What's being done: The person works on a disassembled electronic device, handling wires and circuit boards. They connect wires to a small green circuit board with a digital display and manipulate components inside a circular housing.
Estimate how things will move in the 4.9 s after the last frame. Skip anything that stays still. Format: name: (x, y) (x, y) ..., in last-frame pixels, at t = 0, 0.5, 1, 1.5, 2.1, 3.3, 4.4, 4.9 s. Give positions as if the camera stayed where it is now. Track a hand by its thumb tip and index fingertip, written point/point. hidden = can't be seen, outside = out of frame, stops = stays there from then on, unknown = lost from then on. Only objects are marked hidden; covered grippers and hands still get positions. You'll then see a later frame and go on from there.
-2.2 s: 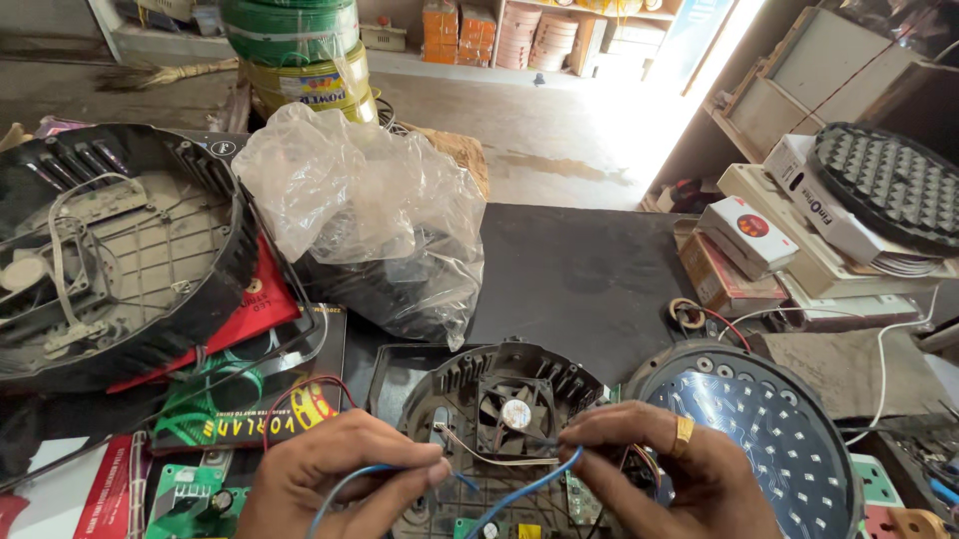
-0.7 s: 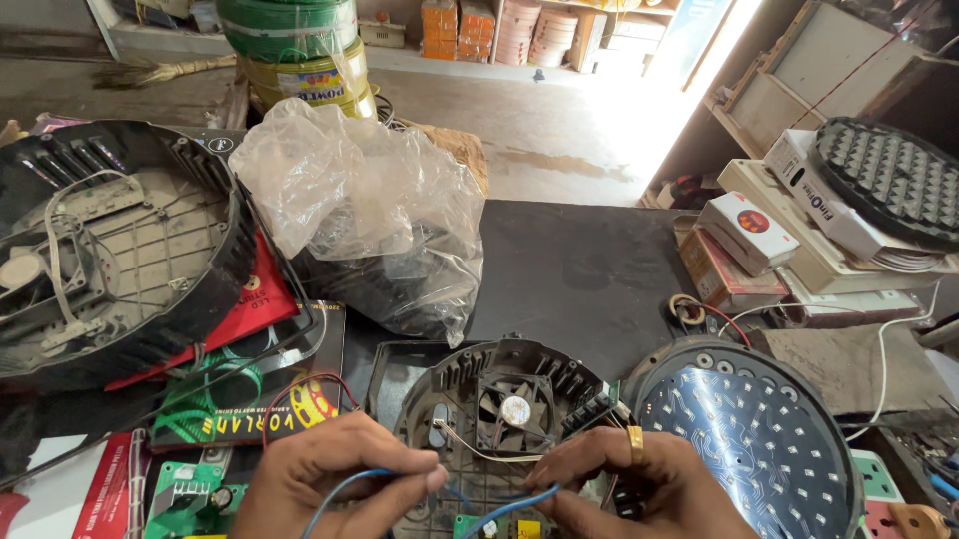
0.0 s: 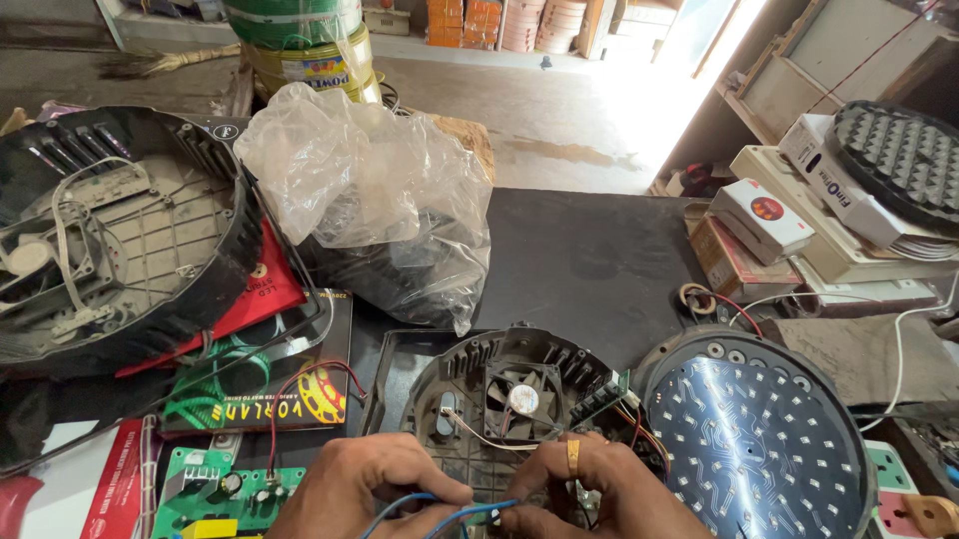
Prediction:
blue two-lead wire: (442, 517) (443, 518) (500, 507) (522, 515) (498, 508) (436, 521) (434, 519) (420, 474)
left hand: (447, 516)/(463, 487) (451, 518)/(464, 492) (458, 519)/(465, 502) (451, 523)/(464, 492) (464, 519)/(472, 498) (456, 516)/(467, 487) (455, 516)/(466, 489) (465, 499)/(475, 456)
right hand: (514, 525)/(524, 510) (507, 526)/(519, 514) (587, 483)/(581, 476) (618, 466)/(615, 451) (591, 487)/(592, 473) (513, 527)/(517, 513) (504, 527)/(508, 513) (535, 458)/(528, 427)

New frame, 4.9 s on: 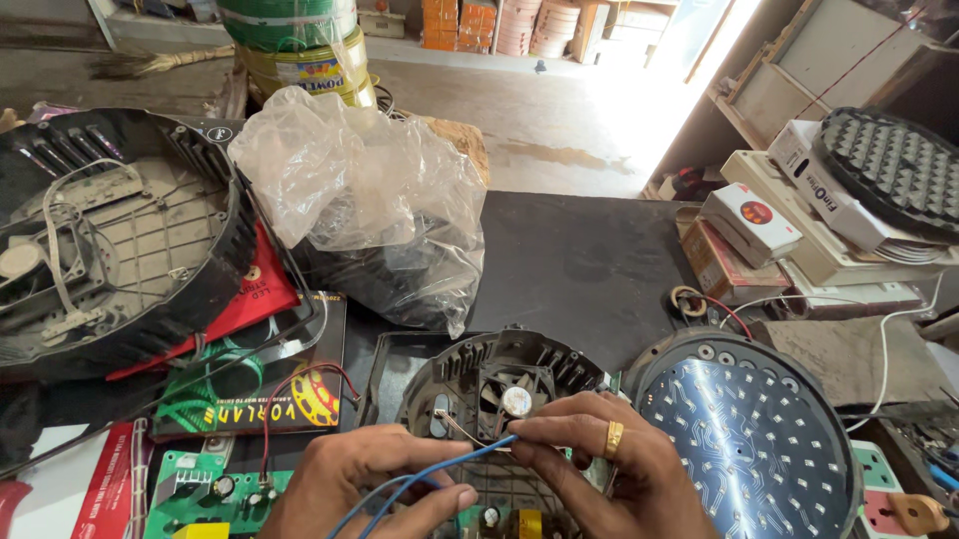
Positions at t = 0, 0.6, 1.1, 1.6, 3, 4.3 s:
blue two-lead wire: (412, 479) (393, 484) (369, 467) (366, 464) (287, 419) (807, 425)
left hand: (457, 504)/(467, 460) (492, 483)/(495, 444) (471, 451)/(471, 427) (459, 453)/(454, 426) (352, 361)/(330, 339) (373, 352)/(347, 325)
right hand: (526, 461)/(519, 431) (513, 462)/(503, 439) (693, 398)/(696, 384) (654, 414)/(658, 408) (549, 470)/(546, 452) (752, 254)/(726, 259)

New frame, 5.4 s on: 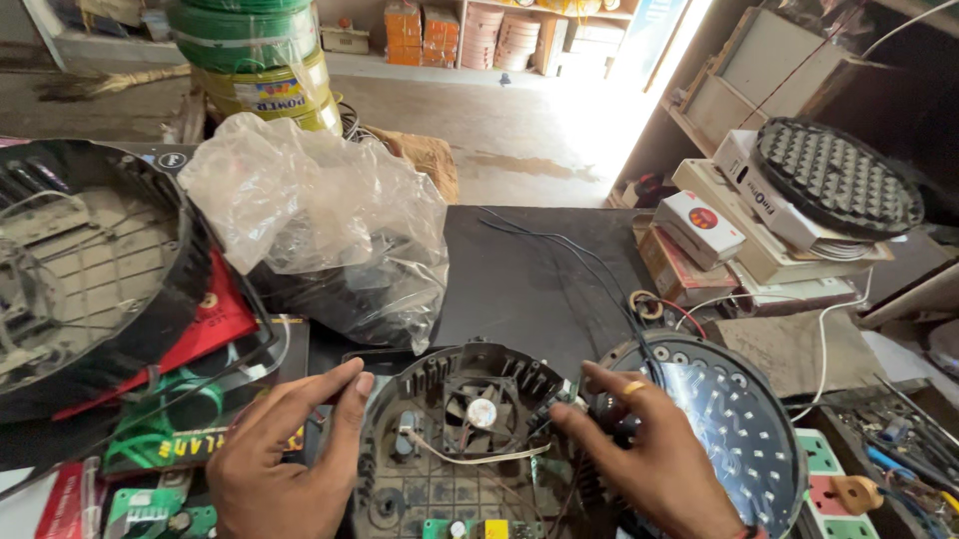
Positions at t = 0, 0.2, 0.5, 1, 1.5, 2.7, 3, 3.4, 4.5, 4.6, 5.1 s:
small green circuit board with digital display: (554, 404) (553, 409) (559, 399) (551, 429) (550, 418) (554, 424) (554, 428) (555, 428) (561, 422) (562, 423) (568, 409)
left hand: (362, 385)/(348, 365) (370, 394)/(360, 369) (442, 429)/(416, 372) (565, 491)/(541, 397) (551, 451)/(539, 389) (553, 448)/(541, 400) (553, 447)/(546, 408) (555, 453)/(546, 410) (555, 457)/(549, 397) (554, 457)/(551, 390) (539, 427)/(530, 375)
right hand: (557, 415)/(590, 367) (546, 411)/(572, 372) (559, 421)/(574, 381) (571, 457)/(569, 403) (605, 454)/(596, 420) (581, 437)/(588, 426) (582, 440)/(585, 431) (579, 443)/(591, 443) (587, 454)/(596, 437) (588, 454)/(599, 421) (603, 432)/(603, 411)

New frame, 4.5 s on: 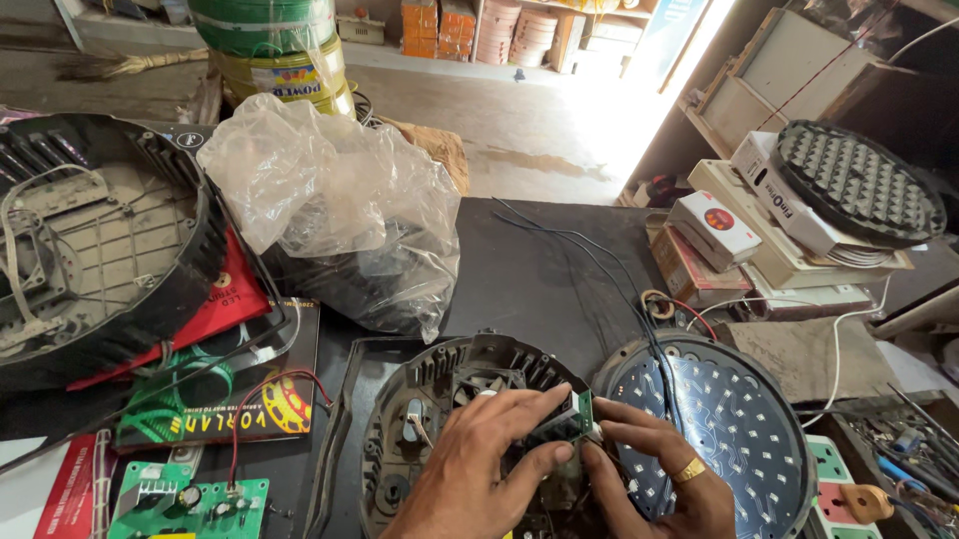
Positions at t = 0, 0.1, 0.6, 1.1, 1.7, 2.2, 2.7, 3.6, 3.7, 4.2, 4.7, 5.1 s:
white connector with multicolored wires: (595, 434) (594, 434) (589, 432) (585, 431) (580, 430) (575, 431) (575, 427) (574, 430) (566, 429) stops
left hand: (562, 450)/(557, 390) (561, 450)/(560, 384) (547, 420)/(539, 368) (570, 451)/(554, 381) (568, 443)/(563, 388) (565, 445)/(565, 402) (565, 441)/(565, 389) (573, 445)/(550, 387) (564, 453)/(538, 401) (556, 441)/(544, 413) (553, 435)/(543, 412) (551, 436)/(550, 404)
right hand: (593, 449)/(603, 432) (595, 449)/(606, 417) (610, 429)/(611, 408) (595, 447)/(595, 426) (589, 447)/(590, 425) (591, 451)/(590, 438) (583, 454)/(590, 431) (563, 487)/(563, 464) (559, 485)/(562, 460) (553, 495)/(559, 472) (563, 498)/(556, 474) (548, 511)/(546, 494)

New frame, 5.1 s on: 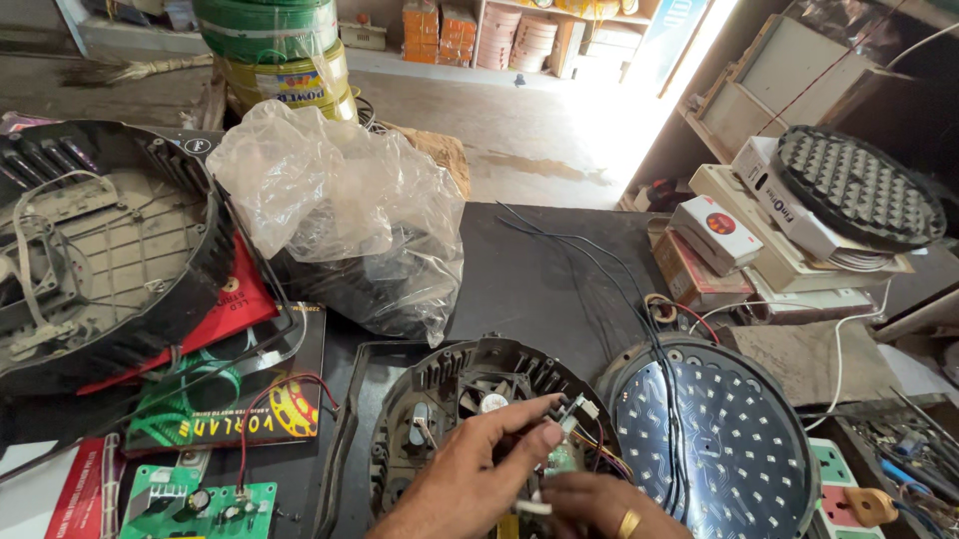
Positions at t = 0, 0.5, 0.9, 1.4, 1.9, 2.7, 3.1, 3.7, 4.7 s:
small green circuit board with digital display: (566, 415) (575, 418) (567, 420) (567, 432) (570, 435) (531, 396) (545, 411) (558, 415) (392, 329)
white connector with multicolored wires: (569, 424) (590, 427) (586, 424) (580, 432) (585, 436) (567, 423) (566, 429) (574, 426) (614, 427)
left hand: (555, 432)/(554, 401) (562, 443)/(558, 404) (572, 444)/(559, 408) (562, 449)/(554, 432) (563, 450)/(551, 422) (528, 417)/(535, 406) (540, 426)/(544, 391) (560, 445)/(558, 397) (387, 325)/(388, 288)
right hand: (552, 507)/(550, 490) (608, 438)/(625, 410) (592, 441)/(603, 416) (593, 451)/(596, 439) (597, 450)/(603, 447) (610, 459)/(615, 458) (599, 444)/(594, 423) (590, 446)/(583, 436) (629, 426)/(620, 422)

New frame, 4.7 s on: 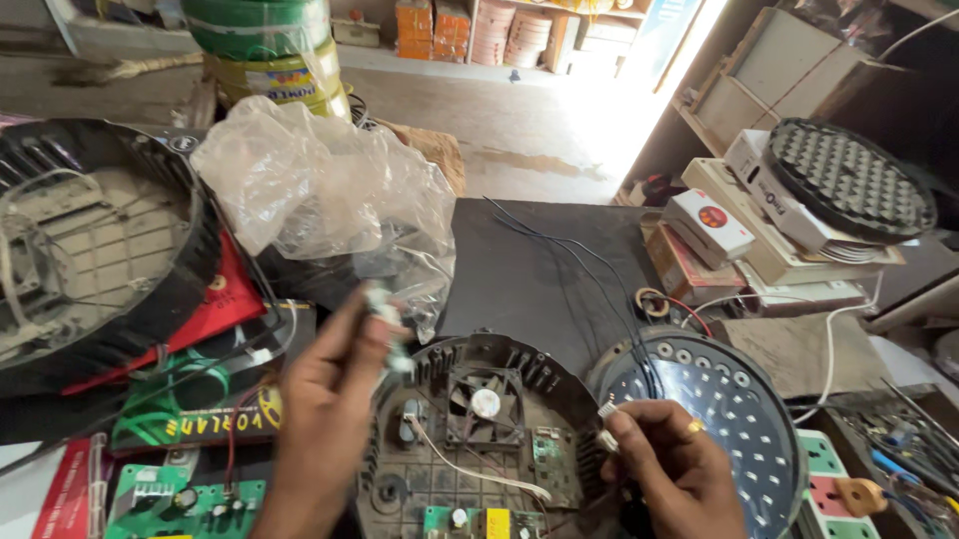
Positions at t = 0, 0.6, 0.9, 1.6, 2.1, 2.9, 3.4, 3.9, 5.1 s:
small green circuit board with digital display: (385, 329) (305, 359) (329, 381) (327, 399) stops
white connector with multicolored wires: (608, 427) (615, 412) (599, 422) (588, 418) (585, 415) hidden hidden hidden hidden
left hand: (379, 326)/(381, 289) (329, 373)/(298, 320) (346, 401)/(329, 341) (357, 408)/(333, 342) (362, 403)/(335, 351) stops
right hand: (623, 425)/(614, 422) (622, 427)/(618, 417) (617, 438)/(609, 425) (603, 427)/(601, 414) (601, 429)/(599, 415) (574, 439)/(569, 425) (559, 430)/(569, 424) (557, 425)/(571, 421) (559, 428)/(566, 428)

